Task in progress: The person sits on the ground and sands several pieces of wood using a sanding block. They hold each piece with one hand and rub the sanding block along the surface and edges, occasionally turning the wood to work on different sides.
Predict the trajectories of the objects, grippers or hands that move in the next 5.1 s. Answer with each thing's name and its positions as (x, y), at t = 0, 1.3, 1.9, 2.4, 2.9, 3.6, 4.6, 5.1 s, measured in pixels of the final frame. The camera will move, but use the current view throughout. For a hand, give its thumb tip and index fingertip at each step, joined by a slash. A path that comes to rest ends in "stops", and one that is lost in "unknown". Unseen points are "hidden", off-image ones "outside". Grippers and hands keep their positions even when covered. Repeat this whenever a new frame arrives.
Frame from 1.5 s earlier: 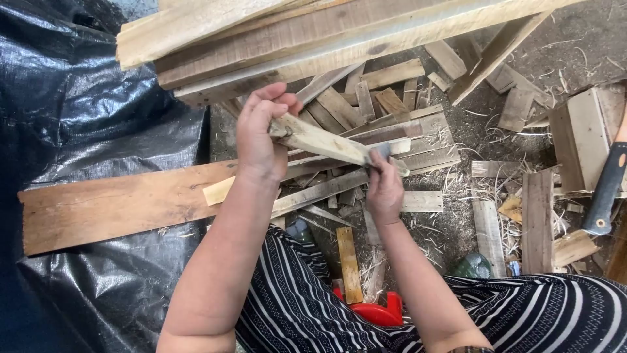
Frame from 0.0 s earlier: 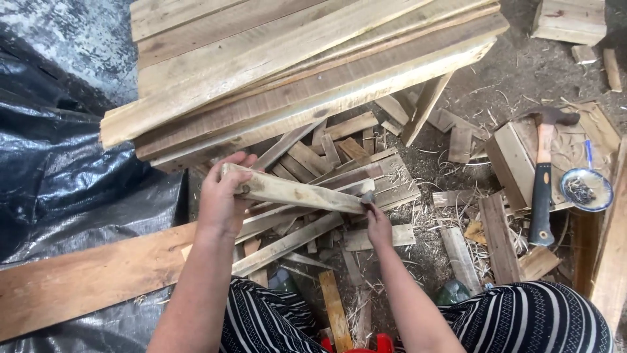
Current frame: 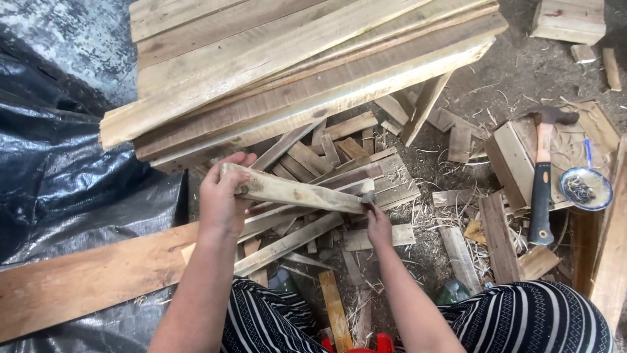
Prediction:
pale knotted wood slat: (299, 193) (283, 183) (276, 184) (302, 196) (292, 184) (297, 193) (279, 191) (286, 195)
small sanding pad: (367, 199) (300, 173) (287, 180) (375, 214) (335, 178) (340, 180) (317, 185) (376, 191)
left hand: (246, 177)/(239, 155) (266, 158)/(265, 168) (271, 159)/(262, 173) (256, 154)/(251, 172) (265, 164)/(267, 139) (277, 182)/(282, 170) (229, 179)/(222, 160) (212, 186)/(207, 166)
right hand: (368, 213)/(365, 205) (305, 196)/(295, 178) (296, 191)/(279, 173) (375, 223)/(372, 215) (336, 195)/(332, 183) (342, 196)/(338, 181) (320, 206)/(313, 190) (372, 202)/(366, 192)

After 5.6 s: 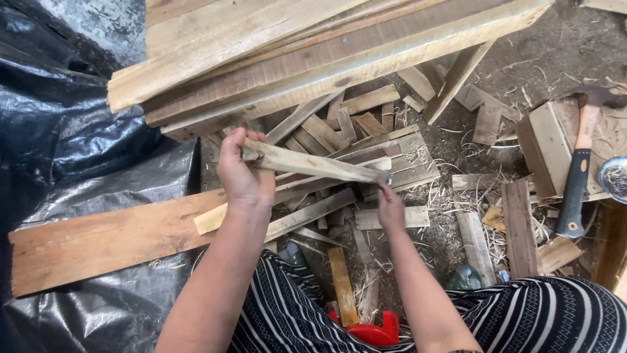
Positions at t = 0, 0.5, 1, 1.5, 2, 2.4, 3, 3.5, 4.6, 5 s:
pale knotted wood slat: (312, 165) (321, 162) (320, 170) (330, 170) (325, 174) (328, 178) (338, 173) (332, 166) (318, 155) (281, 159)
small sanding pad: (382, 178) (347, 150) (341, 159) (358, 158) (383, 165) (338, 159) (347, 159) (318, 165) (357, 150) (389, 140)
left hand: (239, 133)/(237, 134) (278, 129)/(276, 120) (348, 165)/(323, 159) (306, 157)/(295, 155) (286, 150)/(299, 149) (326, 170)/(325, 156) (302, 148)/(306, 138) (277, 136)/(280, 133) (346, 146)/(323, 151) (298, 144)/(305, 142)
right hand: (380, 193)/(375, 182) (346, 173)/(340, 151) (349, 197)/(335, 171) (360, 181)/(357, 162) (374, 182)/(372, 170) (345, 183)/(333, 165) (350, 184)/(338, 170) (324, 192)/(309, 174) (356, 174)/(347, 158) (385, 159)/(379, 140)

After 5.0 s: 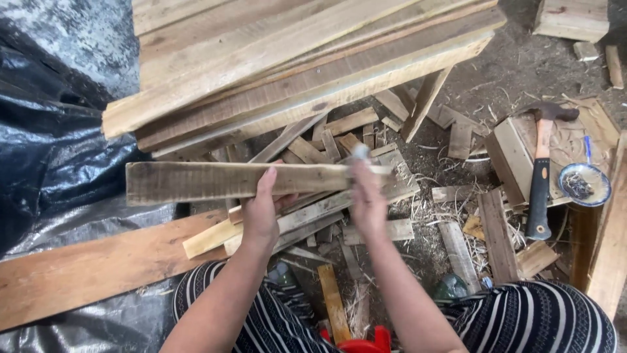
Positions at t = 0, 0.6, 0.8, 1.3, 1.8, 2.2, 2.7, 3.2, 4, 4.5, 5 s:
pale knotted wood slat: (257, 180) (268, 171) (260, 171) (254, 175) (269, 186) (242, 187) (257, 165) (339, 185) (294, 192) (297, 196) (334, 177)
small sanding pad: (359, 159) (373, 174) (423, 165) (418, 162) (310, 171) (375, 152) (326, 173) (341, 203) (359, 164) (313, 178) (413, 199)
left hand: (272, 166)/(280, 164) (212, 161)/(232, 155) (215, 159)/(238, 156) (281, 180)/(261, 164) (308, 181)/(290, 175) (272, 172)/(265, 176) (308, 180)/(288, 189) (313, 231)/(322, 168) (271, 203)/(266, 197) (278, 205)/(276, 196) (279, 207)/(267, 197)
right hand: (356, 176)/(349, 159) (373, 179)/(372, 168) (427, 169)/(419, 161) (426, 167)/(423, 158) (311, 205)/(299, 185) (371, 163)/(364, 162) (332, 197)/(326, 180) (364, 185)/(355, 178) (365, 185)/(355, 168) (313, 204)/(302, 189) (420, 197)/(419, 196)

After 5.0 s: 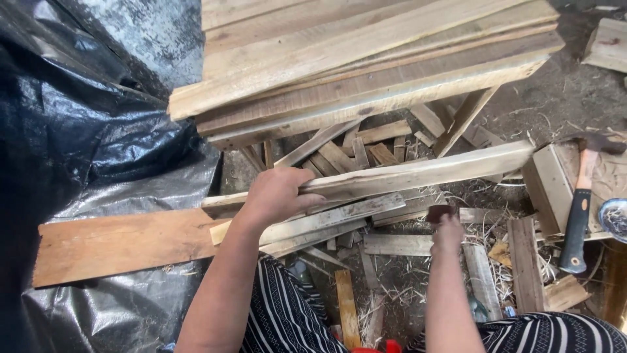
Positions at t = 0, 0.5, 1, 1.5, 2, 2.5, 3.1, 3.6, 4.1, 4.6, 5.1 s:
pale knotted wood slat: (370, 181) (267, 47) (265, 55) (255, 75) stops
wood slat with reddish-brown face: (328, 205) (328, 205) (328, 205) (328, 205) (328, 205) (334, 205) (335, 202) (359, 184) (370, 195) (357, 197) (370, 199)
small sanding pad: (441, 214) (409, 228) (409, 229) (407, 235) (414, 236) (410, 234) (416, 236) (433, 221) (410, 204) (367, 179) (386, 183)
left hand: (322, 201)/(309, 191) (275, 52)/(258, 57) (247, 19)/(231, 11) (251, 199)/(251, 199) (268, 191)/(264, 198) (257, 223)/(256, 206) (266, 223)/(262, 214) (313, 173)/(310, 170) (324, 160)/(325, 176) (329, 164)/(336, 184) (343, 168)/(336, 178)
right hand: (449, 213)/(447, 212) (408, 230)/(408, 226) (414, 231)/(412, 226) (410, 235)/(410, 231) (417, 238)/(415, 234) (411, 233)/(411, 228) (418, 237)/(416, 232) (441, 220)/(443, 218) (410, 206)/(410, 200) (363, 203)/(359, 187) (382, 200)/(378, 183)

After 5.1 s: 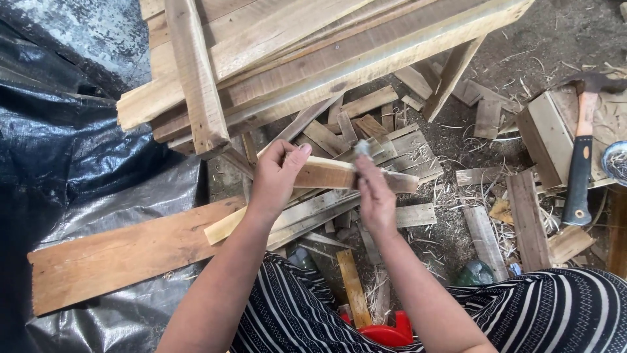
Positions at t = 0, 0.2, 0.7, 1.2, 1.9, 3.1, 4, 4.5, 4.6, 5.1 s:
wood slat with reddish-brown face: (343, 176) (343, 175) (353, 167) (358, 176) (330, 163) (351, 174) (347, 218) (337, 183) (333, 189) (320, 171)
small sanding pad: (361, 157) (376, 163) (406, 168) (327, 158) (338, 163) (336, 144) (377, 177) (361, 127) (341, 141) (335, 153)
left hand: (307, 149)/(303, 160) (314, 154)/(303, 156) (320, 168)/(313, 154) (312, 144)/(316, 162) (269, 125)/(276, 137) (309, 134)/(316, 150) (375, 248)/(381, 195) (347, 201)/(336, 142) (352, 207)/(335, 127) (325, 182)/(310, 122)
right hand: (359, 175)/(352, 158) (379, 174)/(372, 159) (409, 176)/(407, 166) (336, 186)/(324, 166) (340, 187)/(331, 173) (337, 169)/(326, 152) (384, 183)/(366, 172) (366, 163)/(358, 140) (350, 182)/(338, 156) (337, 190)/(328, 165)

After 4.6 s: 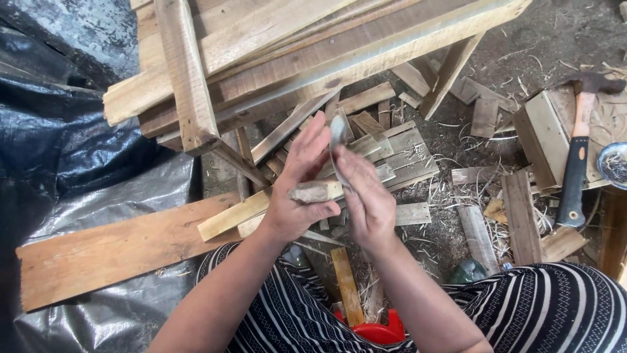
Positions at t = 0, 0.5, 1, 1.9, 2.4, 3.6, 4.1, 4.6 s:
wood slat with reddish-brown face: (328, 190) (314, 172) (318, 170) (283, 171) (261, 168) (254, 172) (254, 173) (234, 180)
small sanding pad: (337, 142) (330, 154) (355, 160) (401, 147) (393, 136) (434, 142) (415, 143) (419, 149)
left hand: (348, 209)/(331, 129) (320, 184)/(306, 123) (316, 164)/(316, 132) (295, 163)/(300, 142) (253, 161)/(272, 141) (235, 166)/(251, 150) (233, 170)/(263, 145) (262, 171)/(264, 146)
right hand: (345, 184)/(334, 157) (332, 192)/(323, 167) (353, 180)/(350, 163) (403, 164)/(400, 154) (391, 160)/(392, 138) (428, 159)/(433, 146) (442, 156)/(428, 148) (419, 155)/(419, 145)

